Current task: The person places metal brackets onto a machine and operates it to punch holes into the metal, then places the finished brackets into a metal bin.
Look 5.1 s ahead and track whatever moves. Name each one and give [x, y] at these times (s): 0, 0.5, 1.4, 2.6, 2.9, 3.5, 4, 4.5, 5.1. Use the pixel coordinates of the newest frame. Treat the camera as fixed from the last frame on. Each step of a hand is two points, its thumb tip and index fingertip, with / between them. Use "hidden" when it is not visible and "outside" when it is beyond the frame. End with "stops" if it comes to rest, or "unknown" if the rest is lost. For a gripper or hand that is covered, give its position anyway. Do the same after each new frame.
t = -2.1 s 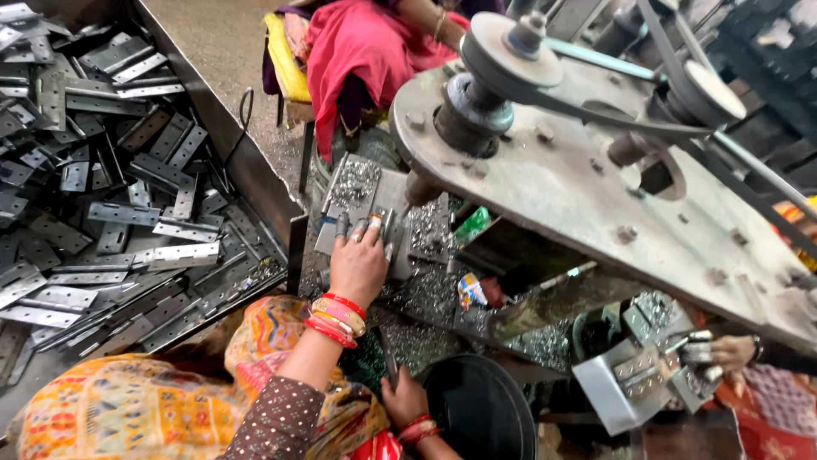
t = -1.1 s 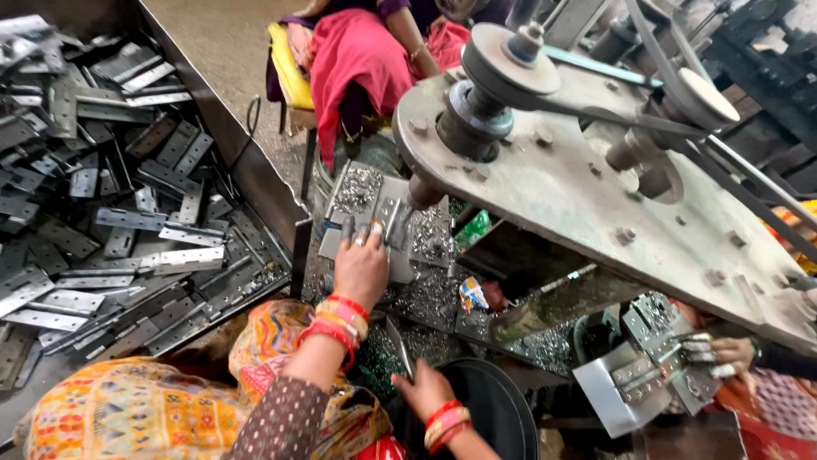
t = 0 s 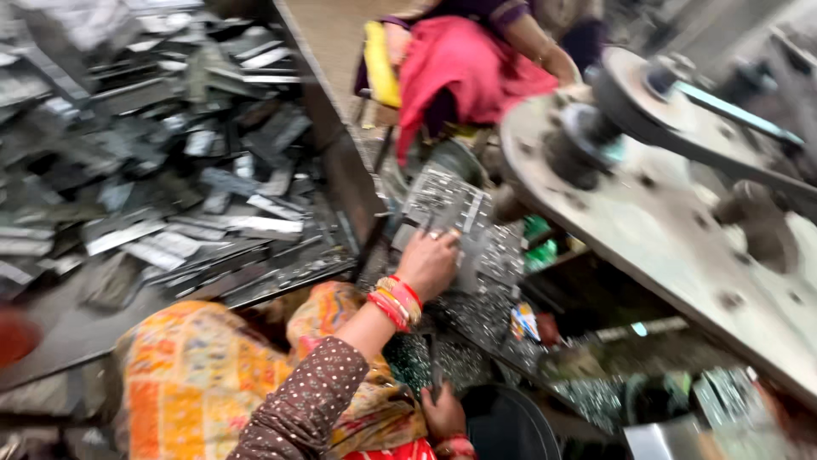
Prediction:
metal machine lever handle: [435, 371] [452, 369] [438, 368] [436, 363] [432, 372] [422, 373] [423, 373] [427, 373] [438, 370]
steel hinge bracket: hidden [252, 230] [445, 260] [456, 241] [457, 234] [460, 233] [463, 223] [466, 217] hidden
steel hinge bracket: hidden hidden [408, 242] [410, 224] [408, 223] [408, 223] [410, 223] [409, 225] [458, 265]
left hand: [447, 261]/[448, 259] [266, 237]/[269, 225] [435, 288]/[438, 261] [451, 266]/[448, 260] [452, 259]/[446, 257] [449, 269]/[445, 263] [450, 251]/[448, 250] [452, 253]/[448, 254] [443, 304]/[442, 284]
right hand: [423, 387]/[433, 386] [436, 392]/[449, 394] [428, 391]/[444, 396] [425, 394]/[441, 400] [422, 389]/[435, 394] [414, 391]/[425, 394] [415, 391]/[428, 391] [417, 397]/[430, 402] [426, 389]/[444, 394]

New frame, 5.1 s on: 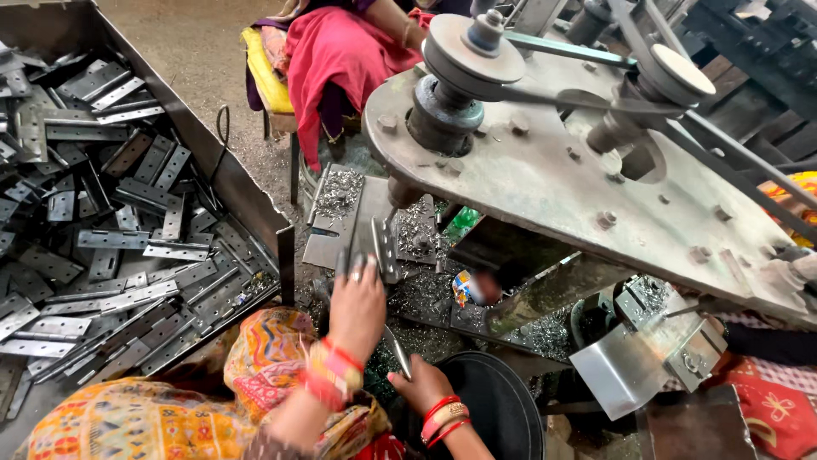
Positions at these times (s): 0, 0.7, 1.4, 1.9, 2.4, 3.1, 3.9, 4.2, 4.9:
steel hinge bracket: [380, 249] [363, 245] [371, 234] [373, 228] [372, 224] [373, 212] [369, 199] [378, 198] [378, 198]
left hand: [375, 292]/[370, 272] [385, 268]/[383, 254] [375, 257]/[368, 241] [367, 253]/[365, 239] [368, 255]/[364, 243] [368, 251]/[367, 253] [369, 239]/[365, 240] [344, 258]/[345, 247] [114, 294]/[112, 296]

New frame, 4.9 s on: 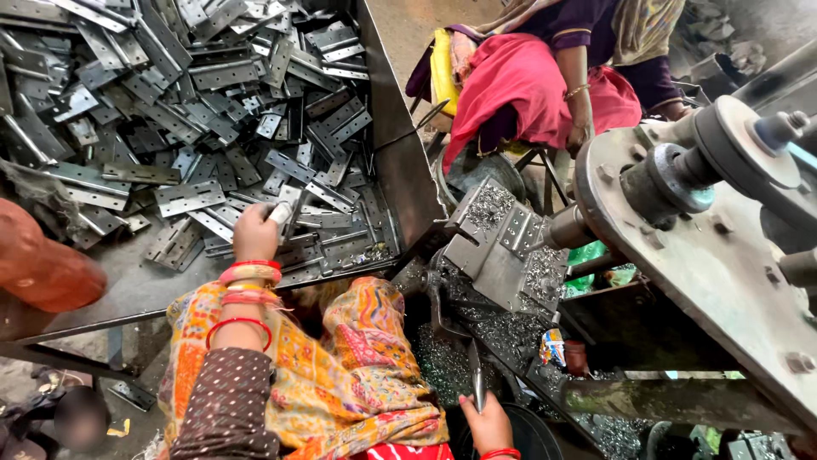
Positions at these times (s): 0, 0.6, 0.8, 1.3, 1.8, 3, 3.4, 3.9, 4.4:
metal machine lever handle: [476, 377] [466, 380] [466, 382] [470, 377] [459, 381] [457, 383] [462, 379] [457, 384] [471, 374]
steel hinge bracket: [288, 211] [486, 246] [512, 286] [512, 266] [512, 262] [522, 245] [525, 232] [525, 232] hidden
steel hinge bracket: hidden hidden hidden [468, 252] [466, 246] [472, 231] [468, 227] [469, 230] [475, 237]
left hand: [281, 212]/[277, 212] [481, 284]/[487, 257] [492, 316]/[497, 289] [508, 286]/[500, 269] [502, 284]/[499, 273] [507, 270]/[502, 265] [506, 259]/[502, 260] [506, 263]/[502, 264] [502, 286]/[499, 284]
right hand: [462, 397]/[471, 404] [451, 401]/[461, 407] [451, 403]/[462, 409] [457, 399]/[471, 406] [447, 402]/[462, 408] [446, 400]/[462, 403] [449, 396]/[460, 405] [445, 399]/[454, 410] [459, 395]/[473, 400]

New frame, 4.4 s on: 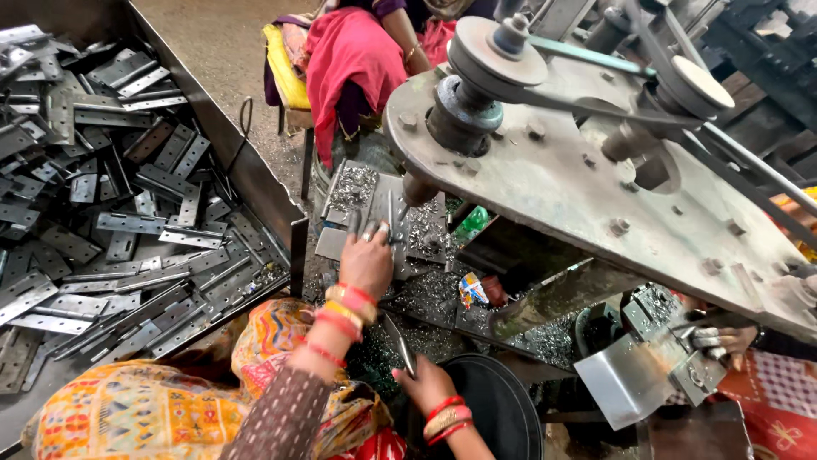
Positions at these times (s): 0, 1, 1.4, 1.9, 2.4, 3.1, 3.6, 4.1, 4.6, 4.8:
steel hinge bracket: [340, 224] [372, 243] [384, 233] [385, 229] [382, 220] [380, 205] [388, 198] stops
steel hinge bracket: hidden hidden hidden hidden hidden hidden hidden [156, 300] [268, 226] [353, 239]
left hand: [386, 257]/[384, 257] [377, 279]/[371, 253] [381, 254]/[376, 238] [378, 250]/[377, 239] [377, 249]/[372, 238] [377, 247]/[377, 245] [370, 256]/[366, 248] [177, 293]/[179, 293] [273, 253]/[268, 231] [381, 268]/[381, 240]

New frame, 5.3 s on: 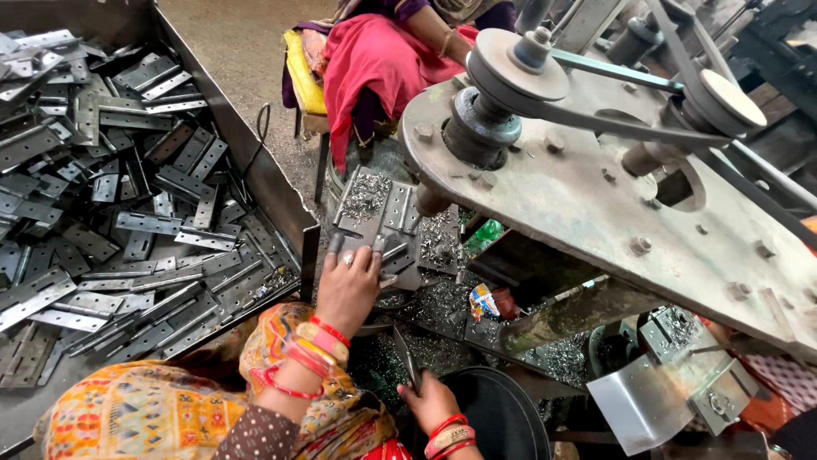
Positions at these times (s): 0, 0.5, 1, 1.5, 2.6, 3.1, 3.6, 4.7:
steel hinge bracket: [394, 257] [398, 252] [391, 239] [398, 241] [400, 233] [402, 228] [400, 216] hidden
steel hinge bracket: [345, 243] [345, 244] hidden hidden hidden hidden hidden [407, 290]
left hand: [374, 275]/[375, 253] [396, 278]/[384, 260] [391, 260]/[381, 250] [389, 271]/[384, 260] [391, 261]/[385, 252] [394, 258]/[390, 250] [392, 255]/[390, 259] [396, 310]/[395, 296]

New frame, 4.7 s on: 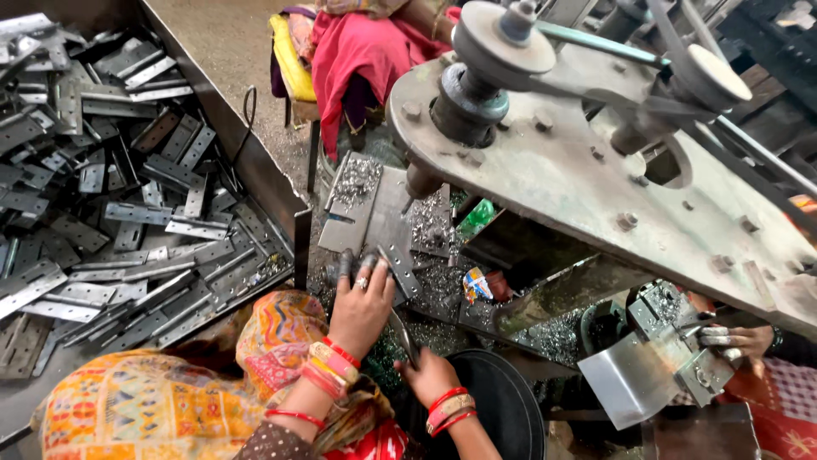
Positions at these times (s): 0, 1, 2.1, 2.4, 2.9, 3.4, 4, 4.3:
metal machine lever handle: [403, 340] [406, 340] [397, 355] [398, 361] [403, 346] [410, 339] [415, 334] [416, 336]
steel hinge bracket: [397, 271] [386, 231] [389, 219] [390, 208] [389, 198] [395, 189] stops
steel hinge bracket: hidden hidden hidden hidden hidden hidden [65, 300] [117, 285]
left hand: [388, 292]/[386, 278] [387, 256]/[380, 237] [383, 245]/[379, 232] [387, 233]/[381, 230] [385, 234]/[382, 226] [347, 257]/[344, 245] [87, 299]/[95, 299] [133, 292]/[112, 284]
right hand: [396, 362]/[419, 365] [400, 364]/[418, 366] [391, 378]/[405, 377] [390, 379]/[404, 378] [400, 374]/[417, 375] [404, 365]/[412, 361] [407, 360]/[417, 360] [409, 362]/[420, 361]

